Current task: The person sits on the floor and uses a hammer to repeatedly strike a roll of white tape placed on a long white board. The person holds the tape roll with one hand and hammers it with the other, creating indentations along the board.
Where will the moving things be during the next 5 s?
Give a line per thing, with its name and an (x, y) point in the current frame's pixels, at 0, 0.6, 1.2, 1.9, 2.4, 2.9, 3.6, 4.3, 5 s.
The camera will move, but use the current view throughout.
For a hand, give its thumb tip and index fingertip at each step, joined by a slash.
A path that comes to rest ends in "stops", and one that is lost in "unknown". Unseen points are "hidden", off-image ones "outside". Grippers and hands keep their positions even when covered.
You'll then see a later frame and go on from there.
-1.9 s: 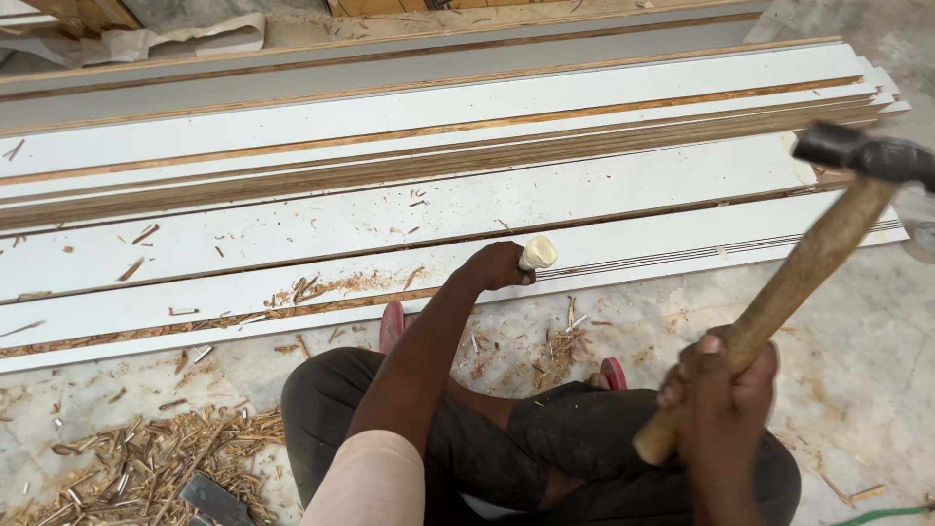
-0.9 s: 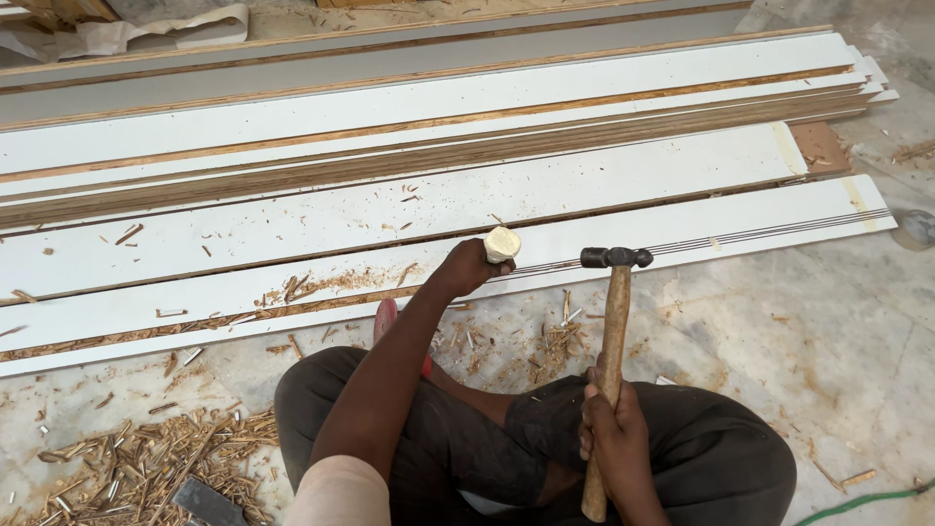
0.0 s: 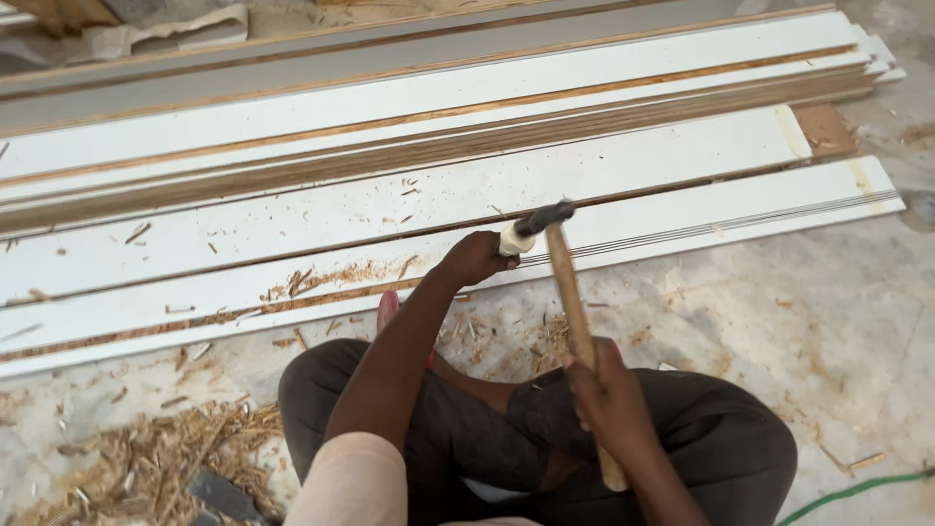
ball-peen hammer with wooden handle: (574, 314) (693, 298) (598, 323) (628, 288) (629, 292) (655, 291) (623, 304) (563, 330) (563, 331)
chisel with white taped handle end: (510, 244) (528, 246) (489, 239) (499, 243) (524, 243) (530, 250) (513, 248) stops
right hand: (571, 365)/(575, 361) (636, 347)/(637, 347) (580, 351)/(580, 357) (609, 346)/(608, 339) (606, 339)/(606, 343) (613, 330)/(615, 332) (603, 332)/(606, 341) (550, 358)/(550, 360) (548, 351)/(551, 352)

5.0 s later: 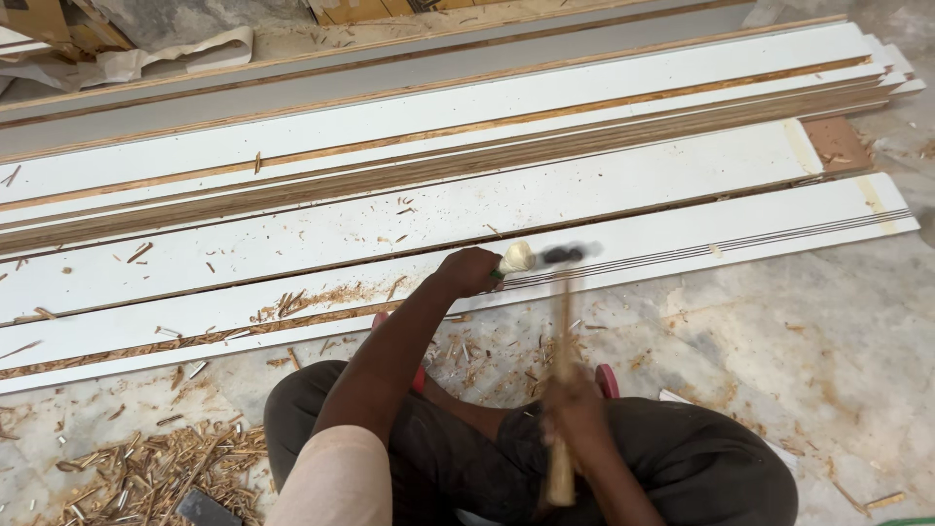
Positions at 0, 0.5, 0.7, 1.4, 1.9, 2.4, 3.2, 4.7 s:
ball-peen hammer with wooden handle: (562, 351) (541, 366) (574, 334) (663, 318) (621, 313) (562, 337) (591, 327) (580, 330)
chisel with white taped handle end: (511, 262) (479, 288) (467, 270) (489, 263) (494, 264) (494, 266) (483, 265) (459, 248)
left hand: (502, 289)/(494, 278) (459, 302)/(461, 294) (460, 293)/(455, 284) (486, 291)/(479, 276) (488, 288)/(481, 277) (484, 291)/(478, 279) (478, 290)/(471, 275) (467, 273)/(457, 266)
right hand: (546, 372)/(551, 372) (531, 391)/(529, 385) (556, 372)/(558, 374) (613, 360)/(615, 361) (569, 362)/(570, 361) (541, 369)/(548, 362) (570, 354)/(570, 358) (558, 359)/(562, 364)

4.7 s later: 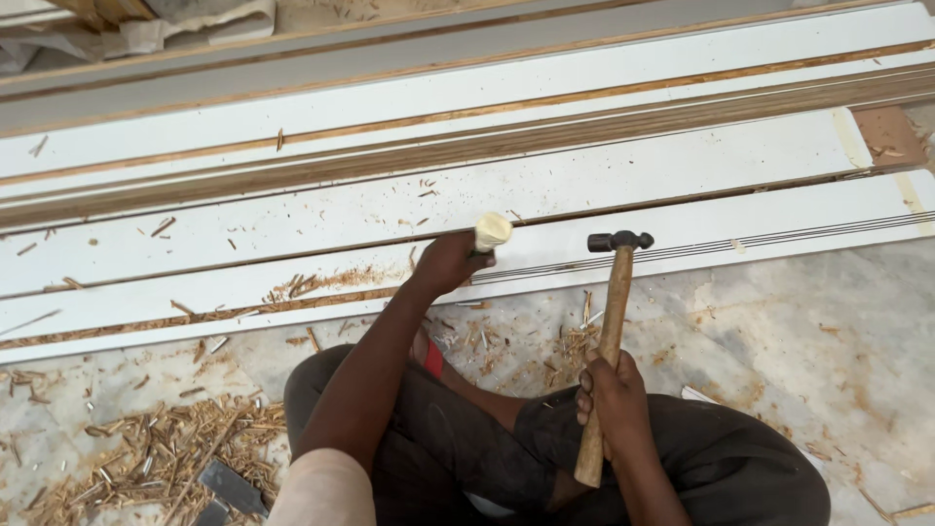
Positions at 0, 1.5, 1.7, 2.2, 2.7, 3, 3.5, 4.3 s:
ball-peen hammer with wooden handle: (612, 329) (596, 329) (681, 325) (642, 325) (635, 325) (635, 326) (627, 325) (830, 274)
chisel with white taped handle end: (488, 237) (497, 258) (498, 251) (539, 245) stops
left hand: (495, 263)/(485, 255) (489, 283)/(482, 271) (497, 278)/(488, 266) (540, 267)/(534, 259) stops
right hand: (588, 357)/(591, 363) (577, 364)/(578, 362) (641, 352)/(641, 354) (617, 350)/(615, 352) (610, 350)/(610, 354) (608, 350)/(609, 356) (603, 353)/(602, 358) (731, 369)/(736, 358)

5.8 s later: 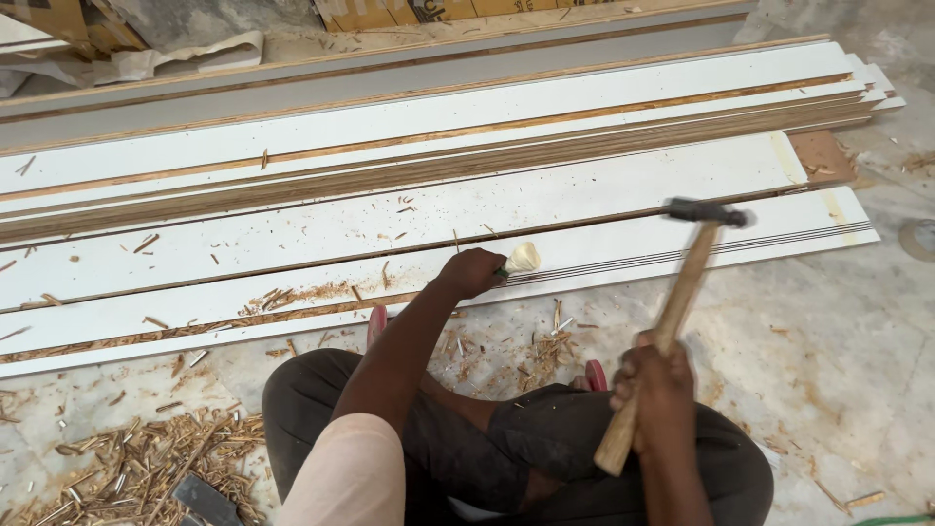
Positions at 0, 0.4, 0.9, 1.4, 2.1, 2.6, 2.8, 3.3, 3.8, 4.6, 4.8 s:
ball-peen hammer with wooden handle: (672, 314) (656, 329) (638, 321) (555, 332) (640, 316) (596, 325) (554, 341) (586, 328) (579, 298) (568, 336) (629, 291)
chisel with white taped handle end: (516, 262) (484, 238) (487, 247) (494, 262) (510, 261) (504, 263) (496, 261) (484, 238) (452, 247) (506, 267) (505, 264)
left hand: (505, 282)/(500, 274) (488, 262)/(481, 258) (493, 270)/(485, 264) (491, 276)/(486, 268) (498, 283)/(495, 273) (494, 284)/(489, 276) (488, 282)/(483, 272) (486, 261)/(479, 255) (465, 267)/(460, 262) (494, 282)/(494, 271) (492, 282)/(489, 271)
right hand: (640, 343)/(640, 341) (630, 345)/(630, 353) (614, 348)/(613, 347) (536, 364)/(540, 367) (585, 350)/(585, 354) (561, 354)/(566, 352) (537, 359)/(540, 362) (564, 349)/(566, 355) (559, 347)/(558, 345) (552, 360)/(554, 360) (591, 335)/(593, 333)

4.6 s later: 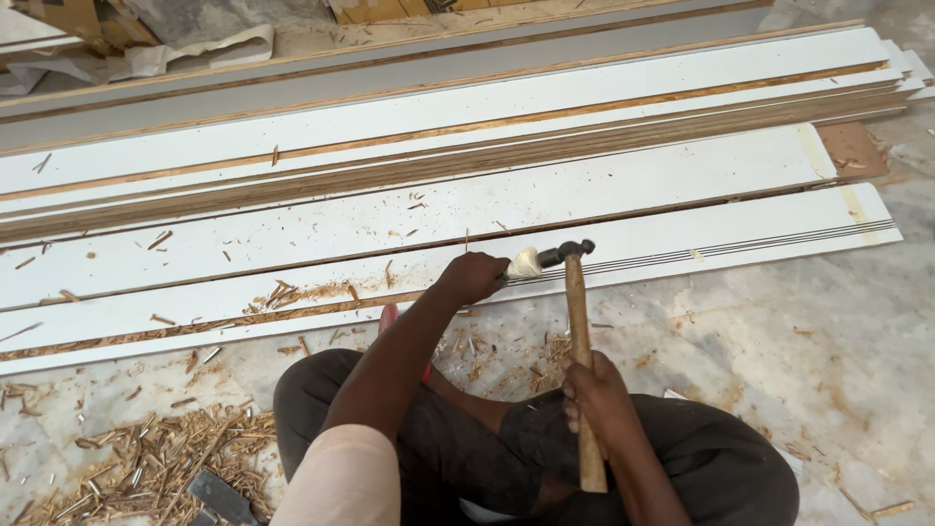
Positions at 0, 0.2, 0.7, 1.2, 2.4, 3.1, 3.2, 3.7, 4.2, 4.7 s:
ball-peen hammer with wooden handle: (580, 339) (644, 293) (626, 307) (611, 311) (606, 311) (581, 339) (579, 339) (574, 335) (566, 334) (563, 333)
chisel with white taped handle end: (517, 267) (515, 264) (513, 267) (476, 260) (498, 263) (483, 242) (491, 247) (496, 253) (486, 238) (512, 257)
left hand: (505, 282)/(505, 270) (502, 283)/(500, 271) (498, 285)/(496, 274) (470, 284)/(466, 273) (485, 284)/(484, 273) (492, 265)/(490, 256) (500, 268)/(496, 259) (503, 275)/(496, 269) (499, 263)/(495, 258) (512, 276)/(505, 267)
right hand: (564, 363)/(566, 363) (604, 338)/(607, 336) (585, 345)/(586, 340) (584, 341)/(586, 341) (567, 341)/(568, 341) (564, 350)/(564, 358) (562, 350)/(563, 358) (556, 350)/(558, 358) (550, 355)/(553, 361) (548, 358)/(551, 364)

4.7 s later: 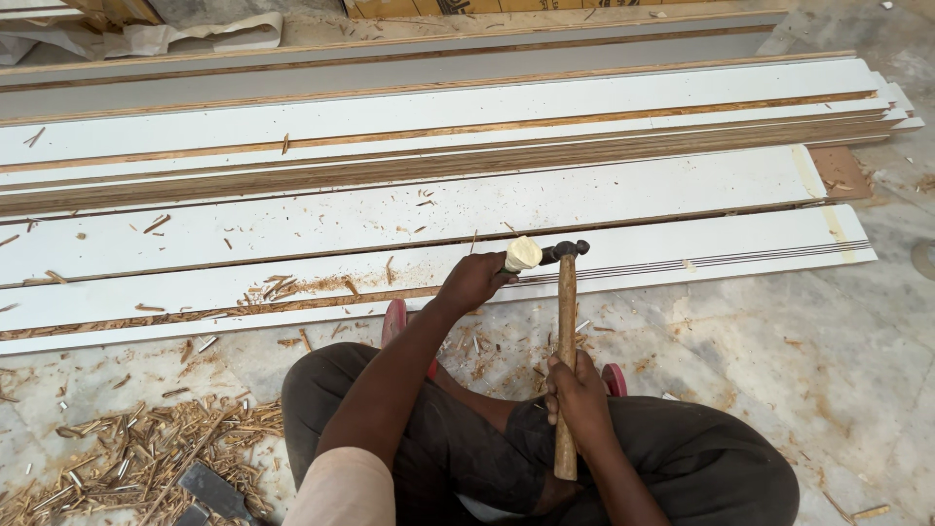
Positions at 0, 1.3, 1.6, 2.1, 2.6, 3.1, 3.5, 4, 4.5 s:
ball-peen hammer with wooden handle: (567, 336) (657, 297) (584, 334) (600, 344) (585, 352) (578, 349) (589, 335) (573, 336) (566, 343)
chisel with white taped handle end: (517, 259) (514, 259) (518, 254) (534, 269) (525, 264) (522, 272) (520, 267) (513, 269) (506, 274)
left hand: (517, 278)/(510, 268) (513, 277)/(509, 269) (517, 278)/(512, 269) (519, 282)/(517, 274) (509, 281)/(507, 272) (509, 290)/(507, 279) (507, 288)/(502, 278) (494, 288)/(491, 277) (477, 288)/(476, 283)
right hand: (551, 360)/(553, 366) (634, 354)/(636, 349) (568, 372)/(570, 363) (579, 371)/(583, 366) (567, 369)/(565, 368) (561, 368)/(562, 368) (565, 358)/(566, 359) (553, 358)/(557, 355) (548, 364)/(554, 362)

